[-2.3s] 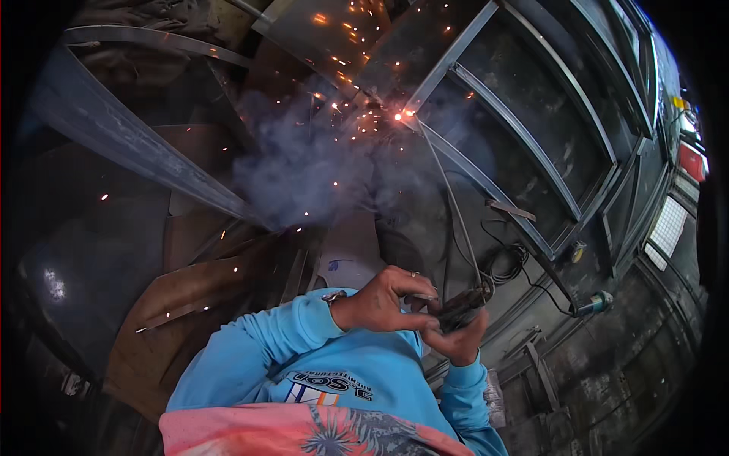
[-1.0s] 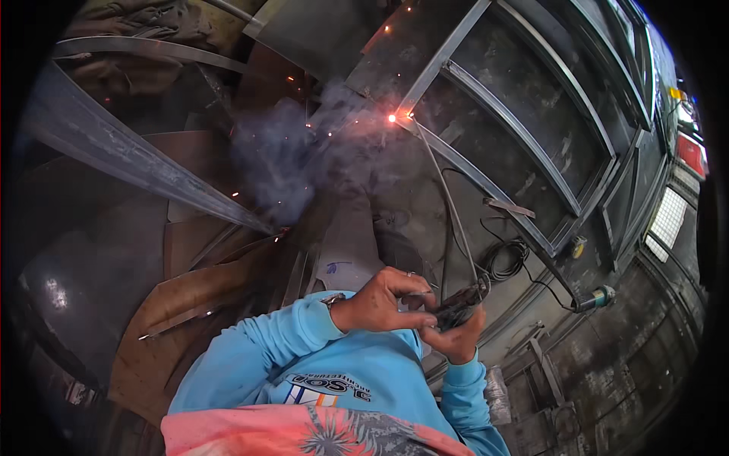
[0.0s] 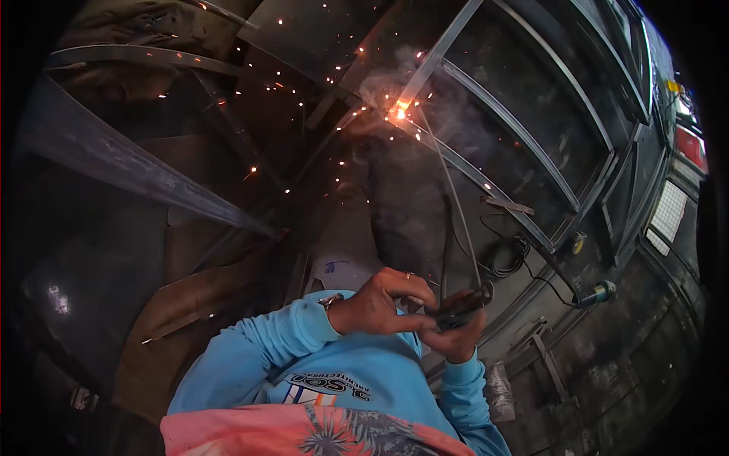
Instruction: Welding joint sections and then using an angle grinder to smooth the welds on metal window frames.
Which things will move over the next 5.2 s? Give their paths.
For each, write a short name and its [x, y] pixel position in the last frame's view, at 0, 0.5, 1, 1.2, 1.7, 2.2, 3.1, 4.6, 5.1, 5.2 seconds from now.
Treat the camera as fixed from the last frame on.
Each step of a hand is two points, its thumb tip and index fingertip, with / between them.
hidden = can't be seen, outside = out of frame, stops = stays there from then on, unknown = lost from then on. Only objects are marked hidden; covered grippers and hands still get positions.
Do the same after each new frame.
electrode holder with welding rod: [461, 306] [454, 304] [472, 311] [477, 293] [480, 255] [478, 253] [477, 258] [516, 310] [516, 310] [515, 316]
short welding rod stub: hidden hidden hidden [435, 271] [425, 240] [426, 235] [426, 239] [511, 278] [512, 276] [515, 281]
left hand: [429, 326]/[432, 310] [425, 318]/[426, 306] [434, 329]/[441, 310] [445, 311]/[452, 288] [449, 274]/[447, 258] [450, 267]/[447, 254] [447, 274]/[445, 258] [511, 302]/[513, 295] [512, 300]/[514, 294] [512, 307]/[516, 298]
right hand: [420, 322]/[453, 293] [415, 317]/[460, 276] [424, 324]/[459, 298] [429, 306]/[467, 277] [436, 273]/[472, 247] [434, 273]/[469, 246] [432, 275]/[467, 248] [492, 296]/[510, 304] stops

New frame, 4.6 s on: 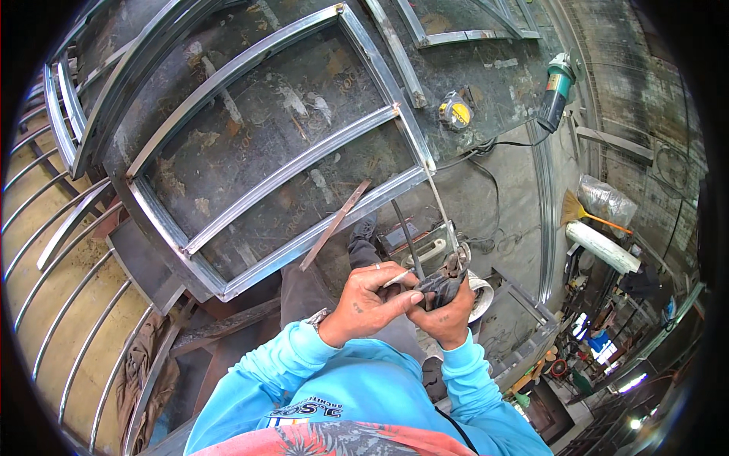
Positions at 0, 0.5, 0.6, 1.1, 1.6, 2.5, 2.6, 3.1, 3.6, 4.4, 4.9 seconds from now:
electrode holder with welding rod: [443, 283] [443, 282] [446, 291] [466, 302] [454, 302] [474, 312] [472, 311] [483, 296] [502, 245] [438, 161] [434, 160]
short welding rod stub: [396, 279] [395, 278] [399, 282] [424, 302] [254, 383] [265, 264] [268, 246] [433, 302] [478, 275] [406, 175] [405, 173]
left hand: [417, 297]/[416, 286] [416, 296]/[416, 286] [418, 305]/[418, 290] [439, 330]/[434, 313] [313, 393]/[309, 384] [193, 232]/[260, 263] [291, 259]/[335, 286] [437, 311]/[431, 302] [483, 281]/[485, 260] [404, 178]/[415, 171] [403, 178]/[413, 172]
right hand: [407, 297]/[440, 274] [403, 298]/[439, 270] [405, 303]/[438, 276] [416, 318]/[446, 281] [401, 344]/[433, 291] [408, 326]/[466, 281] [408, 325]/[461, 286] [443, 314]/[472, 277] [459, 271]/[483, 239] [388, 189]/[422, 159] [386, 191]/[421, 160]

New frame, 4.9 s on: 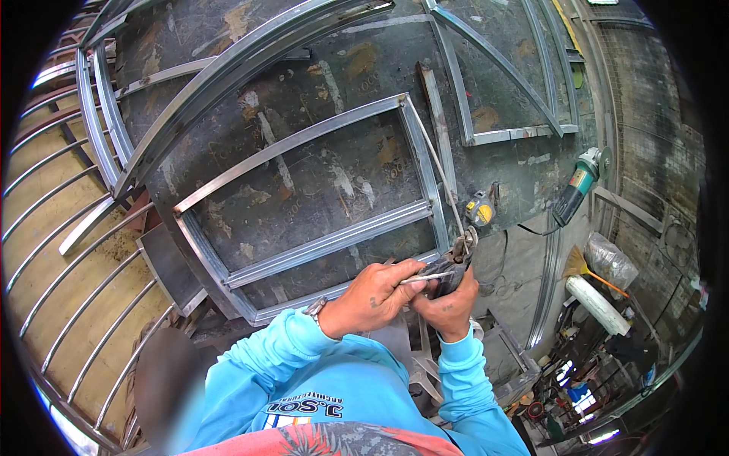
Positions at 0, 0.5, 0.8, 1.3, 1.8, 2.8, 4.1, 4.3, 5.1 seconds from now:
electrode holder with welding rod: [450, 267] [450, 270] [450, 268] [450, 276] [449, 271] [448, 273] [457, 298] [464, 323] [450, 368]
short welding rod stub: [425, 277] [424, 280] [424, 278] [427, 287] [426, 283] [424, 284] [436, 317] [446, 341] [441, 383]
left hand: [423, 284]/[432, 274] [423, 286]/[431, 273] [422, 283]/[430, 273] [422, 293]/[430, 277] [420, 287]/[429, 274] [417, 289]/[423, 271] [421, 312]/[432, 292] [428, 338]/[438, 324] [438, 380]/[443, 364]
right hand: [408, 281]/[440, 260] [407, 283]/[440, 261] [407, 283]/[440, 257] [409, 289]/[441, 262] [407, 287]/[440, 263] [404, 288]/[437, 263] [398, 307]/[435, 286] [413, 333]/[444, 315] [420, 379]/[444, 357]

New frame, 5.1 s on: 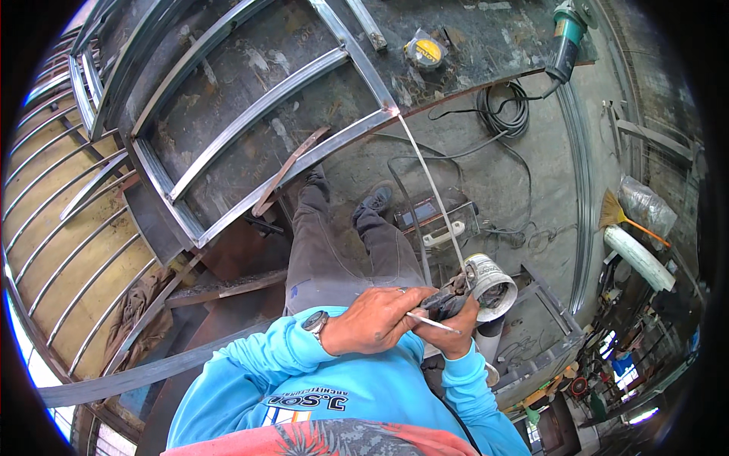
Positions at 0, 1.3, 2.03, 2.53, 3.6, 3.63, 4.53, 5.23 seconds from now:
electrode holder with welding rod: [448, 300] [451, 299] [444, 295] [450, 295] [417, 226] [417, 226] [416, 236] [420, 236]
short welding rod stub: [431, 321] [431, 325] [428, 316] [428, 321] [393, 244] [393, 244] [391, 252] [388, 261]
left hand: [423, 315]/[432, 290] [422, 313]/[432, 293] [418, 306]/[429, 282] [420, 309]/[429, 289] [384, 248]/[392, 220] [384, 248]/[391, 220] [381, 252]/[389, 228] [381, 252]/[391, 228]
right hand: [403, 319]/[440, 288] [400, 320]/[437, 285] [399, 310]/[442, 274] [399, 314]/[433, 285] [368, 249]/[411, 207] [367, 249]/[412, 207] [364, 254]/[408, 220] [359, 263]/[407, 221]

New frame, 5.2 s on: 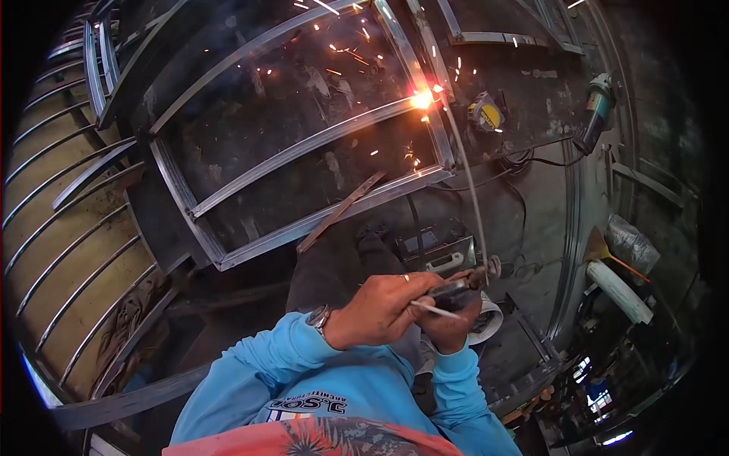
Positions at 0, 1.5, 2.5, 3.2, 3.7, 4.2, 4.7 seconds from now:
electrode holder with welding rod: [461, 288] [354, 329] [350, 327] [360, 325] [353, 326] stops
short welding rod stub: [436, 310] [353, 361] [351, 358] [361, 357] [354, 358] stops
left hand: [431, 302]/[440, 281] [346, 353]/[335, 321] [346, 350]/[335, 328] [359, 353]/[341, 325] [347, 351]/[338, 329] stops
right hand: [401, 306]/[445, 270] [344, 353]/[348, 314] [350, 347]/[349, 315] [356, 350]/[356, 313] stops

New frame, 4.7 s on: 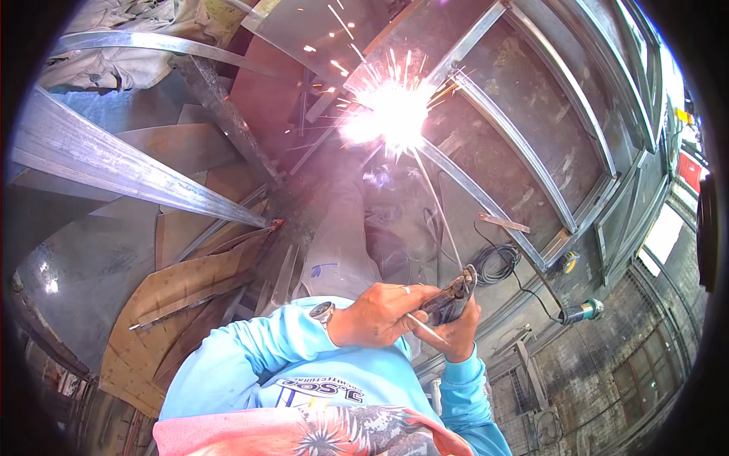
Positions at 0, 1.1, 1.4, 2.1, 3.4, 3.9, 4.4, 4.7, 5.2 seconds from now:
electrode holder with welding rod: [450, 301] [472, 268] [473, 262] [477, 256] [476, 264] [469, 256] [468, 254] [491, 275] [537, 197]
short welding rod stub: [426, 327] [449, 286] [449, 281] [451, 278] [444, 285] [440, 276] [439, 276] [460, 298] [516, 198]
left hand: [423, 317]/[437, 291] [446, 278]/[459, 252] [446, 274]/[457, 248] [453, 271]/[463, 246] [443, 278]/[460, 248] [441, 266]/[450, 244] [439, 269]/[454, 246] [462, 287]/[477, 258] [515, 193]/[517, 175]
right hand: [409, 316]/[443, 289] [424, 280]/[464, 255] [425, 275]/[464, 250] [425, 273]/[466, 241] [421, 276]/[462, 250] [415, 269]/[458, 246] [415, 271]/[461, 242] [430, 286]/[477, 256] [469, 195]/[519, 179]

